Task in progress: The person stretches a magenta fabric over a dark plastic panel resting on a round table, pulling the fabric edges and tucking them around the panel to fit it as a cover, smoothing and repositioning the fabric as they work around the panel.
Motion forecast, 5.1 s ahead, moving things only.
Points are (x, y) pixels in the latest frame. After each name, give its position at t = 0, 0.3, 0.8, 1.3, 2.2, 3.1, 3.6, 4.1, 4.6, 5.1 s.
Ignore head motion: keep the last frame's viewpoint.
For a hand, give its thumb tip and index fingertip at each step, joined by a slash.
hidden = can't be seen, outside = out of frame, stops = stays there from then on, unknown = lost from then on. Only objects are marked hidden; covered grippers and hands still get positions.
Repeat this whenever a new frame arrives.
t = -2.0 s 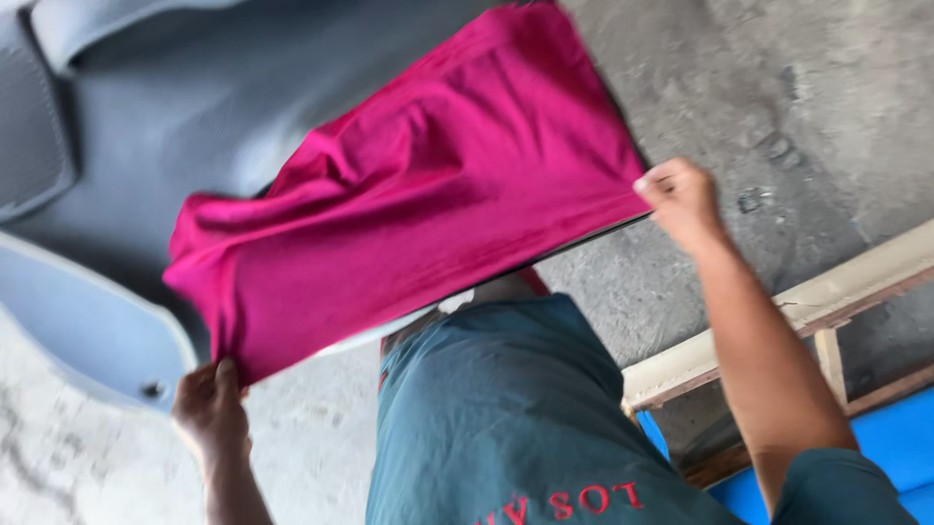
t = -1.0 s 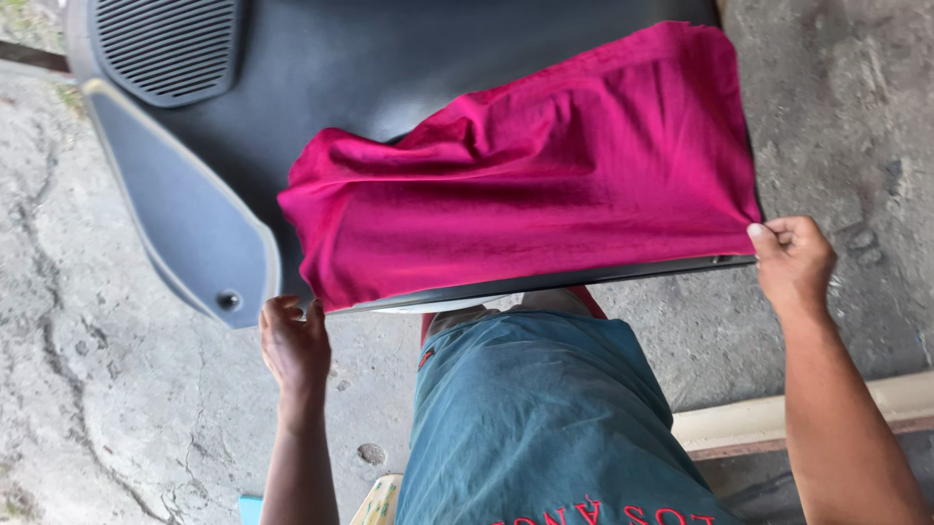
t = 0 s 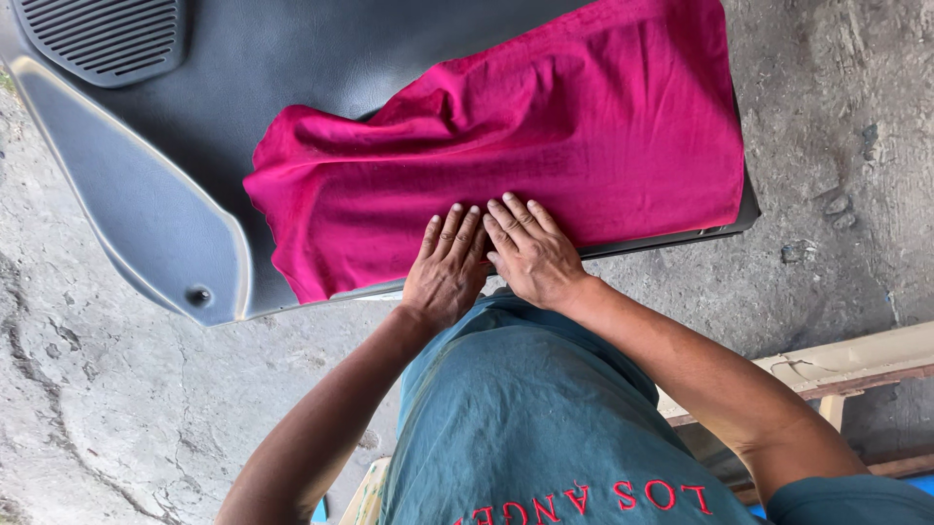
magenta velvet fabric: (514, 153) (511, 149) (499, 155) (491, 161) (493, 162) (531, 134) (522, 137) (502, 153) (505, 148) (507, 146)
left hand: (486, 268)/(481, 220) (490, 272)/(480, 219) (488, 280)/(470, 224) (480, 279)/(462, 225) (511, 281)/(498, 222) (322, 272)/(314, 284) (310, 252)/(325, 258) (288, 273)/(301, 281) (299, 264)/(304, 266) (307, 263)/(311, 268)
right hand: (491, 258)/(489, 216) (487, 261)/(488, 213) (496, 268)/(503, 212) (617, 236)/(643, 169) (524, 263)/(537, 205) (567, 253)/(585, 182) (551, 258)/(566, 183) (544, 272)/(556, 198) (507, 288)/(509, 212) (433, 311)/(419, 239)

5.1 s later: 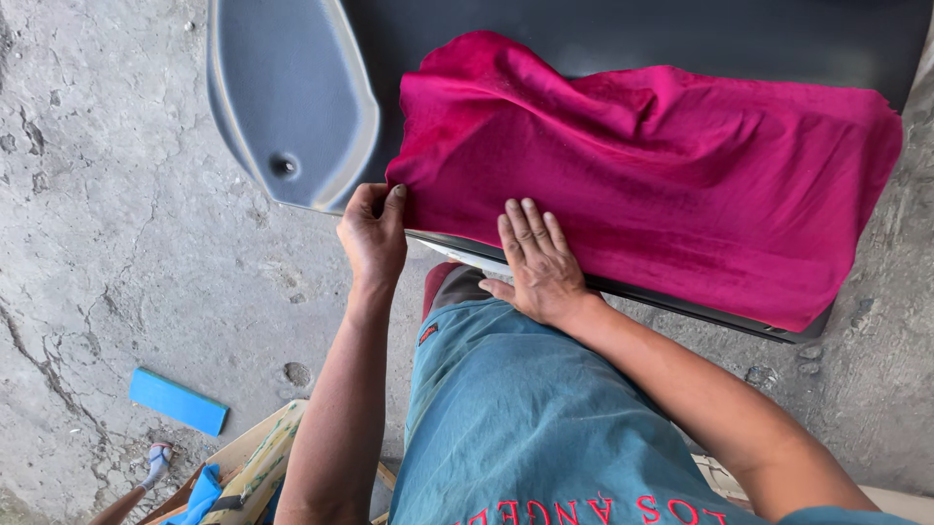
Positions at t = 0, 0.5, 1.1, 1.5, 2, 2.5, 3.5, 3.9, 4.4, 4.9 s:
magenta velvet fabric: (639, 172) (645, 176) (647, 180) (653, 186) (653, 191) (685, 204) (667, 200) (669, 190) (610, 206) (607, 193)
left hand: (398, 186)/(395, 192) (411, 177)/(397, 178) (417, 137)/(394, 131) (417, 105)/(383, 66) (410, 94)/(404, 88) (536, 240)/(548, 216) (403, 101)/(387, 78) (446, 201)/(407, 169) (439, 196)/(428, 195) (439, 168)/(430, 174)
right hand: (484, 284)/(505, 213) (429, 270)/(441, 199) (432, 267)/(439, 200) (433, 268)/(437, 201) (431, 270)/(434, 207) (455, 279)/(456, 246) (411, 265)/(418, 201) (454, 223)/(451, 182) (484, 138)/(454, 113) (470, 117)/(468, 104)

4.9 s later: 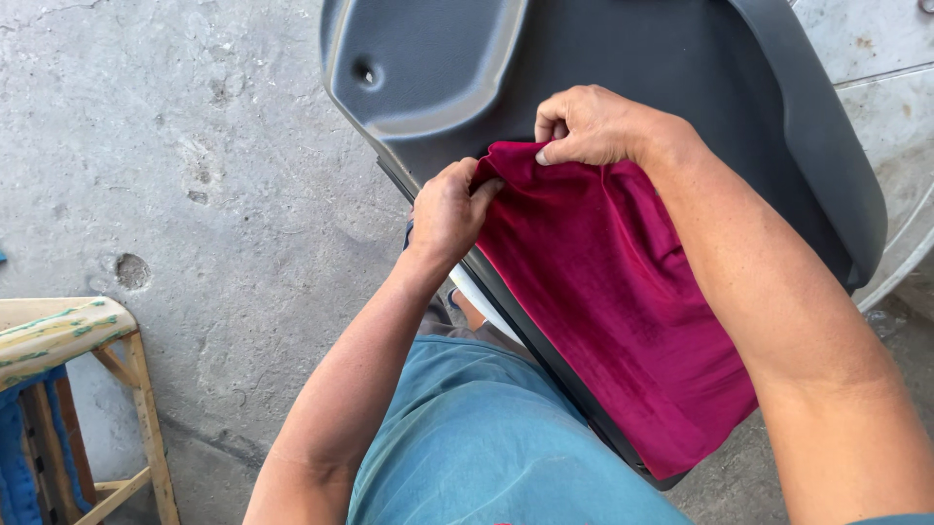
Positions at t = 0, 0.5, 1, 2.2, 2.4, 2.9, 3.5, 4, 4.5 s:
left hand: (500, 180)/(486, 178) (492, 181)/(479, 185) (487, 187)/(475, 190) (524, 279)/(537, 253) (523, 283)/(535, 258) (520, 291)/(537, 261) (495, 241)/(497, 224) (458, 169)/(461, 167) (456, 170)/(458, 172)
right hand: (547, 160)/(551, 149) (547, 169)/(554, 158) (554, 167)/(538, 156) (587, 198)/(575, 195) (581, 216)/(552, 190) (544, 246)/(523, 199) (564, 223)/(550, 187) (565, 144)/(571, 141) (561, 166)/(584, 158)

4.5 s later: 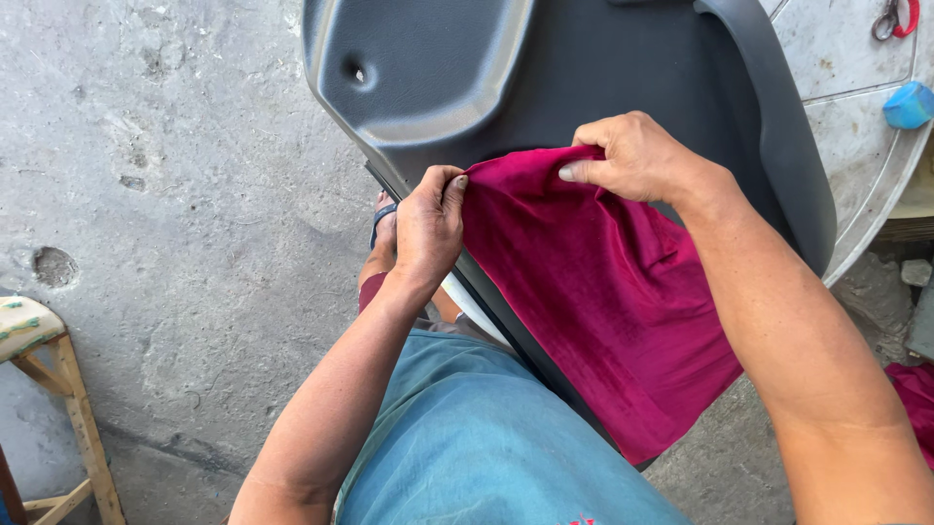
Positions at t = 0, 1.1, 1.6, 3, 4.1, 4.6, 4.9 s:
magenta velvet fabric: (601, 292) (587, 274) (576, 274) (619, 274) (582, 256) (553, 195) (544, 190)
left hand: (462, 177)/(463, 178) (454, 172)/(445, 180) (503, 230)/(505, 204) (458, 179)/(442, 168) (514, 121)/(512, 112) (528, 123)/(519, 98) (488, 147)/(470, 139)
right hand: (564, 175)/(586, 167) (566, 120)/(581, 119) (550, 96)/(568, 100) (508, 213)/(514, 178) (558, 130)/(603, 83) (532, 140)/(535, 125) (523, 134)/(529, 119)

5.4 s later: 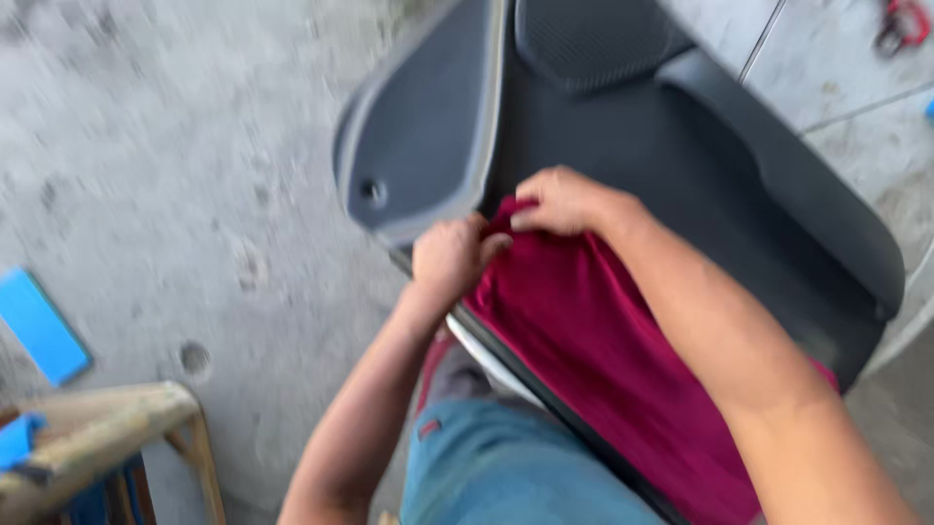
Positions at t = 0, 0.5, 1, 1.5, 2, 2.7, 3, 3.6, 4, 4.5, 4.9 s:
magenta velvet fabric: (628, 350) (609, 343) (605, 346) (603, 343) (627, 328) (623, 343) (648, 334) (647, 323) stops
left hand: (501, 242)/(482, 239) (478, 261)/(471, 265) (480, 254)/(470, 263) (478, 256)/(466, 264) (477, 254)/(467, 263) (520, 228)/(511, 203) (509, 226)/(511, 218) (516, 225)/(517, 215) (521, 225)/(523, 211) (467, 230)/(460, 231) (490, 263)/(468, 255)
right hand: (516, 225)/(525, 216) (520, 236)/(533, 227) (515, 225)/(533, 219) (517, 227)/(539, 205) (506, 320)/(493, 279) (567, 262)/(564, 227) (538, 310)/(534, 268) (510, 295)/(522, 234) (511, 313)/(516, 252) (500, 301)/(505, 238) (502, 301)/(505, 235)

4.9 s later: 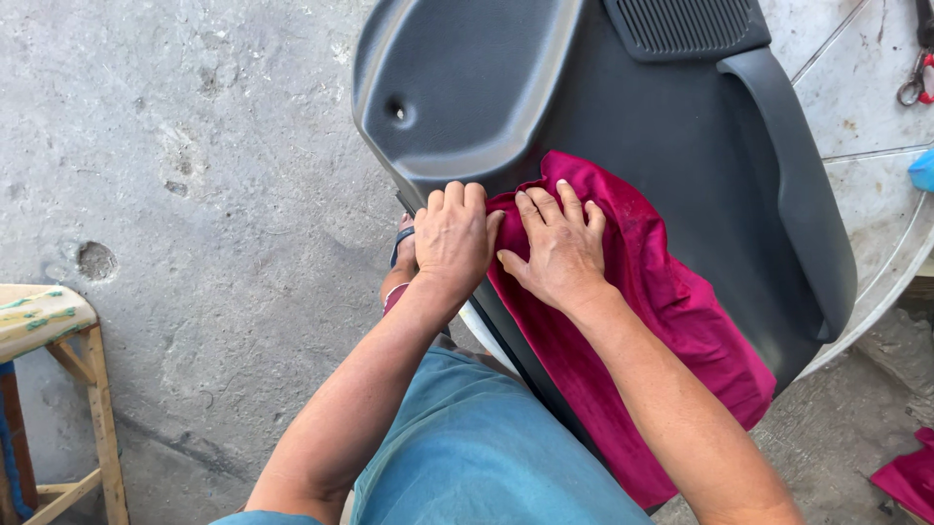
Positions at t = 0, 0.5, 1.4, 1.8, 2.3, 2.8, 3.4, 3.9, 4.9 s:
magenta velvet fabric: (638, 306) (648, 312) (629, 337) (627, 344) (637, 349) (634, 348) (633, 361) (635, 360) (617, 357)
left hand: (500, 217)/(478, 203) (493, 197)/(482, 193) (630, 192)/(605, 175) (634, 226)/(626, 203) (645, 243)/(640, 213) (654, 248)/(662, 230) (615, 274)/(610, 264) (565, 307)/(578, 301) (533, 284)/(565, 285)
right hand: (502, 259)/(522, 192) (505, 247)/(528, 186) (664, 264)/(669, 246) (659, 292)/(662, 264) (667, 277)/(668, 274) (650, 295)/(650, 273) (643, 336)/(648, 324) (652, 370)/(665, 373) (680, 440)/(687, 437)

